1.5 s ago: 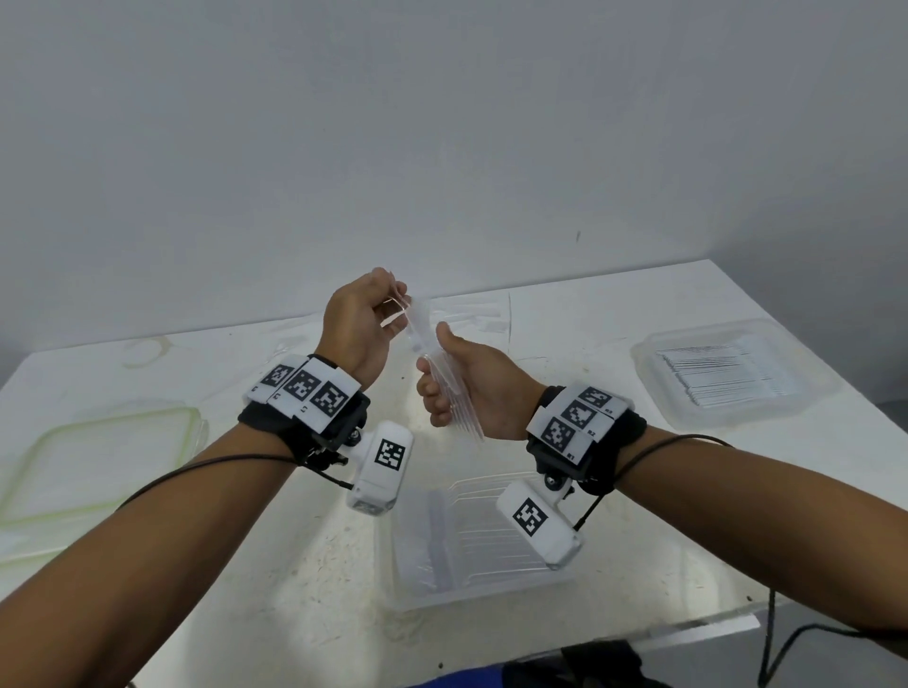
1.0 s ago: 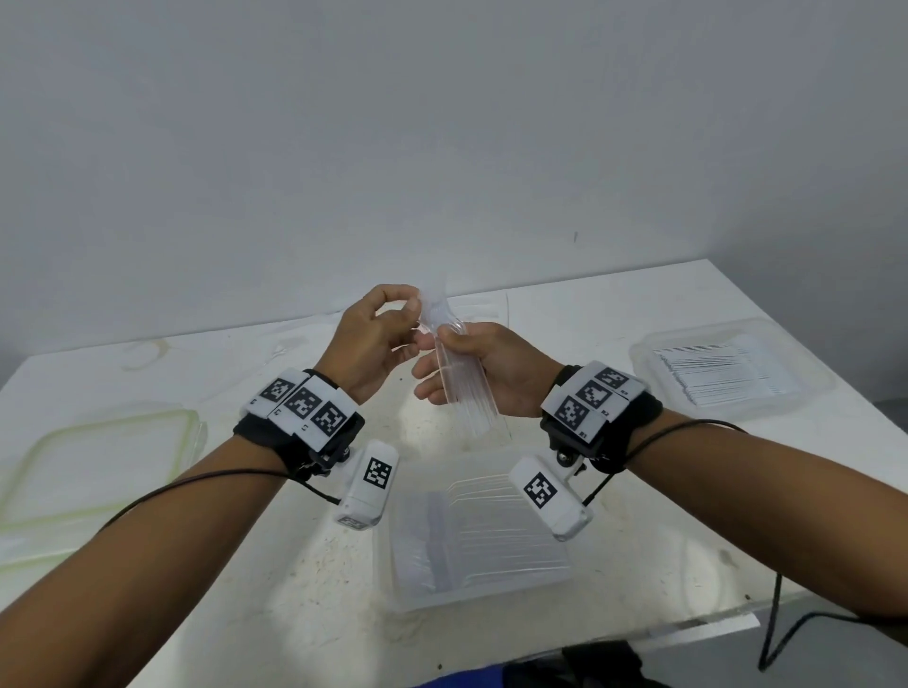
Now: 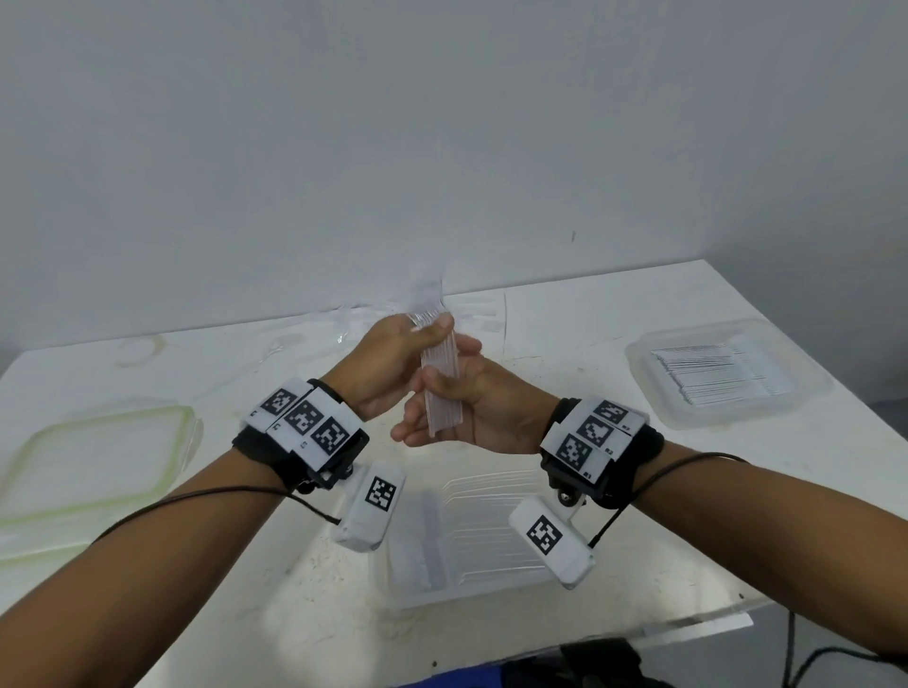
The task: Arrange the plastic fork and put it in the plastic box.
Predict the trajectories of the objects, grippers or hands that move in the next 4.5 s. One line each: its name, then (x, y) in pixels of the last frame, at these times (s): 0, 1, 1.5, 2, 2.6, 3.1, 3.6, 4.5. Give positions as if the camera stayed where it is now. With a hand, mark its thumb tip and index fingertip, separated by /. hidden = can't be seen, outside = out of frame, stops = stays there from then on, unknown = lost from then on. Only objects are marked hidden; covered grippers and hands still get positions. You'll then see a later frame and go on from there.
bundle of clear plastic forks: (438, 362) (487, 530) (483, 547) (477, 555) (476, 553) (467, 562) stops
left hand: (455, 316)/(466, 336) (453, 536)/(452, 516) (445, 564)/(459, 515) (441, 554)/(452, 544) (442, 552)/(455, 549) (406, 420)/(416, 425) (367, 338)/(324, 329) (371, 357)/(357, 358)
right hand: (422, 373)/(411, 392) (517, 534)/(504, 514) (526, 551)/(503, 526) (522, 536)/(518, 538) (519, 525)/(532, 538) (483, 377)/(481, 378) (445, 311)/(449, 291) (442, 330)/(450, 324)

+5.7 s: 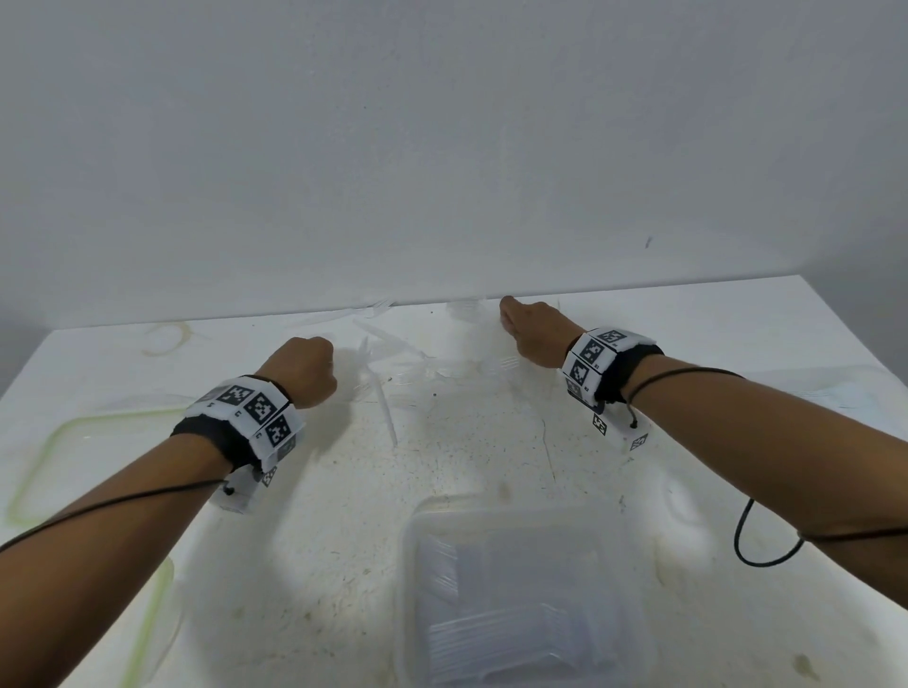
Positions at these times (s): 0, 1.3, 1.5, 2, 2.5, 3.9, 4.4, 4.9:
bundle of clear plastic forks: (404, 357) (440, 364) (422, 368) (476, 358) (507, 360) (429, 361) (395, 376) (386, 347)
left hand: (310, 370)/(316, 378) (427, 358)/(430, 360) (397, 343)/(414, 351) (455, 352)/(491, 353) (479, 349)/(480, 357) (412, 372)/(394, 372) (379, 409)/(363, 399) (365, 359)/(362, 370)
right hand: (527, 329)/(514, 328) (565, 345)/(587, 353) (570, 344)/(593, 353) (593, 342)/(611, 347) (583, 333)/(594, 348) (513, 380)/(495, 356) (523, 373)/(501, 355) (528, 379)/(497, 360)

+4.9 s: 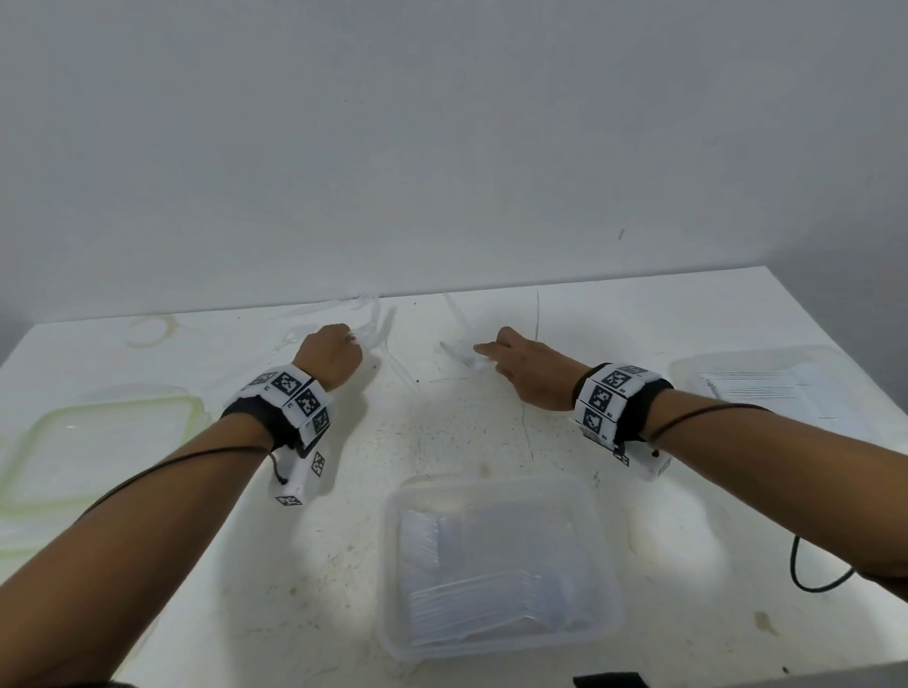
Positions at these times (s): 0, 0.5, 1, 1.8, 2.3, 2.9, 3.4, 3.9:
bundle of clear plastic forks: (369, 335) (397, 329) (378, 333) (450, 333) (478, 365) (501, 360) (477, 381) (474, 398)
left hand: (349, 346)/(346, 356) (396, 355)/(381, 357) (359, 359)/(353, 368) (445, 334)/(444, 336) (466, 366)/(484, 367) (467, 320)/(478, 327) (460, 330)/(461, 335) (447, 320)/(463, 314)
right hand: (507, 364)/(477, 346) (523, 337)/(517, 339) (479, 326)/(458, 324) (460, 327)/(466, 334) (457, 349)/(452, 359) (477, 332)/(470, 340) (439, 373)/(437, 379) (445, 385)/(432, 405)

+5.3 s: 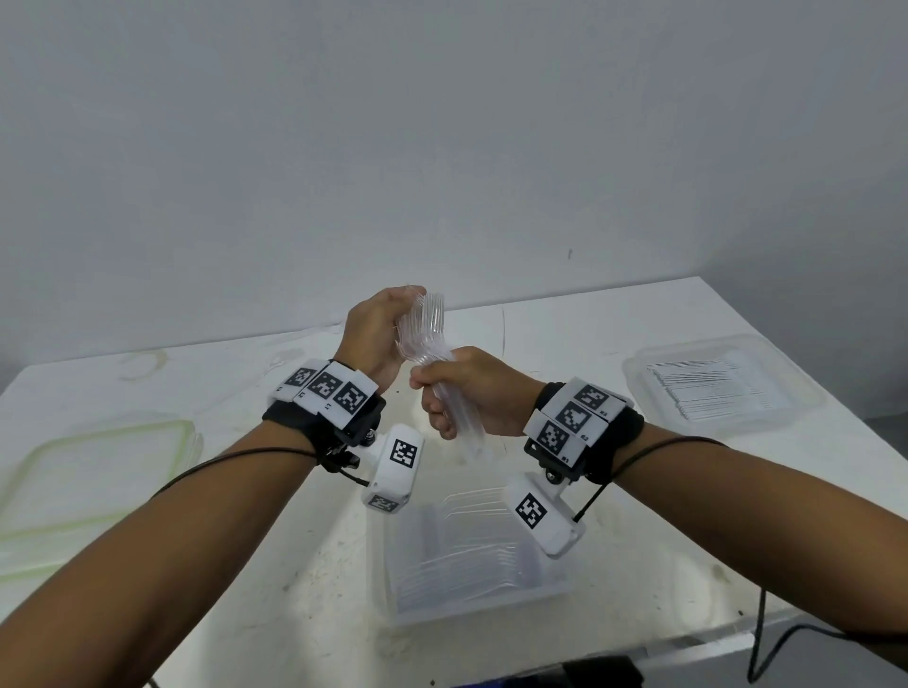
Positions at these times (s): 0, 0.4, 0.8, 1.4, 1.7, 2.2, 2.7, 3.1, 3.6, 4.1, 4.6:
bundle of clear plastic forks: (443, 369) (447, 380) (456, 371) (456, 373) (454, 371) (457, 370) (462, 378) (457, 387) (455, 390) (449, 397) (443, 399)
left hand: (413, 299)/(425, 298) (419, 310)/(418, 311) (453, 301)/(450, 310) (455, 329)/(456, 322) (465, 323)/(462, 329) (457, 303)/(466, 322) (436, 306)/(453, 337) (445, 320)/(443, 352) (478, 330)/(464, 355) (473, 357)/(471, 358) (435, 348)/(437, 335)
right hand: (412, 378)/(422, 386) (418, 394)/(430, 400) (423, 369)/(424, 386) (427, 356)/(423, 380) (425, 368)/(425, 384) (428, 357)/(416, 377) (435, 373)/(420, 384) (435, 388)/(421, 401) (433, 379)/(427, 398) (428, 391)/(422, 405) (429, 405)/(422, 420)

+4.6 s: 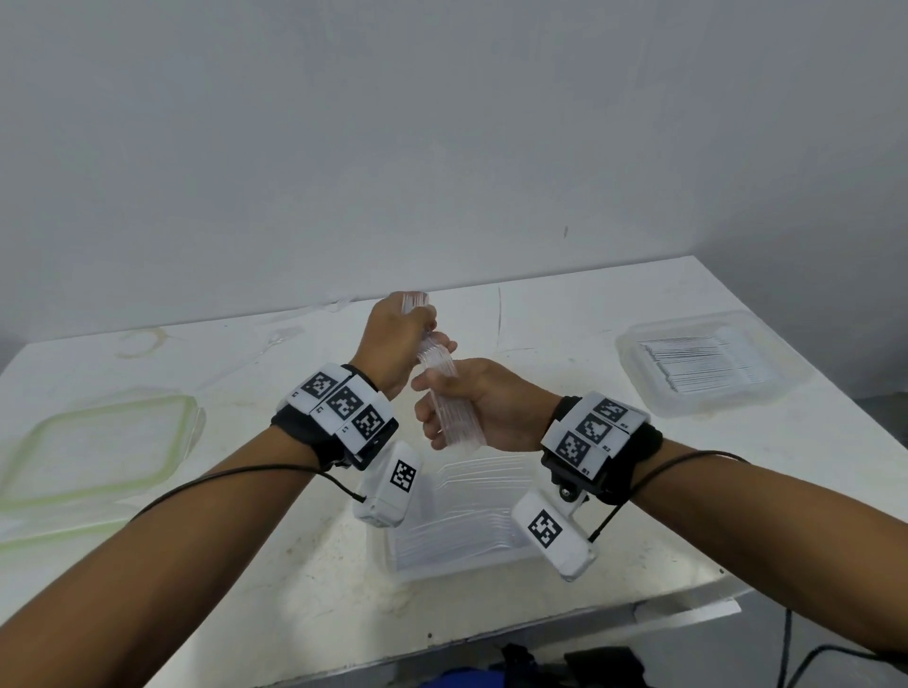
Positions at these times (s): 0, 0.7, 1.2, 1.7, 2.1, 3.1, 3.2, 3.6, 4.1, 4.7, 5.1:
bundle of clear plastic forks: (440, 372) (402, 321) (454, 438) (472, 475) (489, 490) (467, 486) (466, 486) (467, 484) hidden hidden hidden
small bunch of clear plastic forks: (282, 335) (282, 335) (282, 335) (282, 335) (282, 335) (282, 335) (282, 335) (282, 335) (283, 315) (325, 312) (351, 364)
left hand: (431, 322)/(433, 309) (425, 338)/(423, 373) (428, 429)/(417, 436) (453, 489)/(471, 453) (473, 494)/(495, 445) (442, 498)/(452, 489) (441, 494)/(455, 484) (337, 401)/(359, 374) (266, 352)/(261, 341) (308, 330)/(307, 312) (329, 382)/(330, 377)
right hand: (425, 375)/(419, 390) (465, 416)/(456, 427) (470, 440)/(456, 422) (500, 473)/(485, 459) (526, 487)/(513, 476) (493, 483)/(504, 481) (489, 481)/(498, 475) (453, 368)/(459, 373) (506, 310)/(503, 319) (485, 354)/(481, 325) (500, 409)/(485, 366)

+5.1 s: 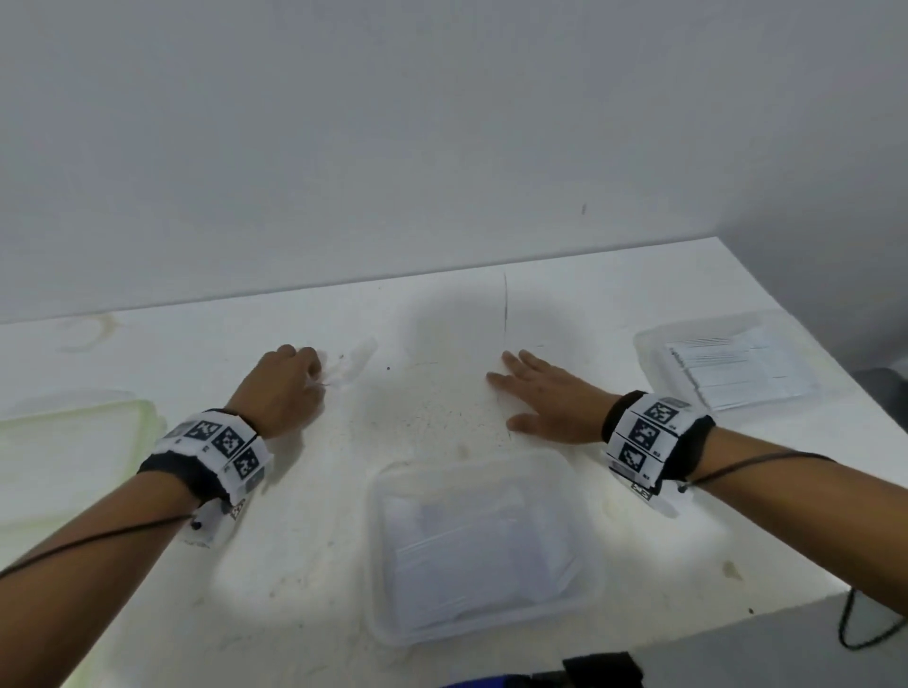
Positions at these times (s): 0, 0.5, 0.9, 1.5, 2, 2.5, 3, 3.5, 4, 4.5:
small bunch of clear plastic forks: (338, 369) (348, 411) (438, 340) (503, 420) (488, 432) (482, 458) (486, 426) (491, 513) stops
left hand: (312, 386)/(313, 380) (311, 424)/(311, 437) (415, 358)/(442, 373) (473, 390)/(495, 401) (453, 344)/(470, 329) (450, 419)/(466, 386) (486, 415)/(495, 470) (464, 500)/(456, 511) (449, 500)/(468, 480) (430, 494)/(452, 474)
right hand: (509, 420)/(491, 367) (546, 427)/(537, 411) (463, 401)/(458, 400) (488, 371)/(441, 401) (478, 382)/(440, 443) (465, 454)/(451, 487) (455, 480)/(452, 505) (508, 486)/(496, 475) (534, 472)/(522, 480) (559, 476)/(552, 488)

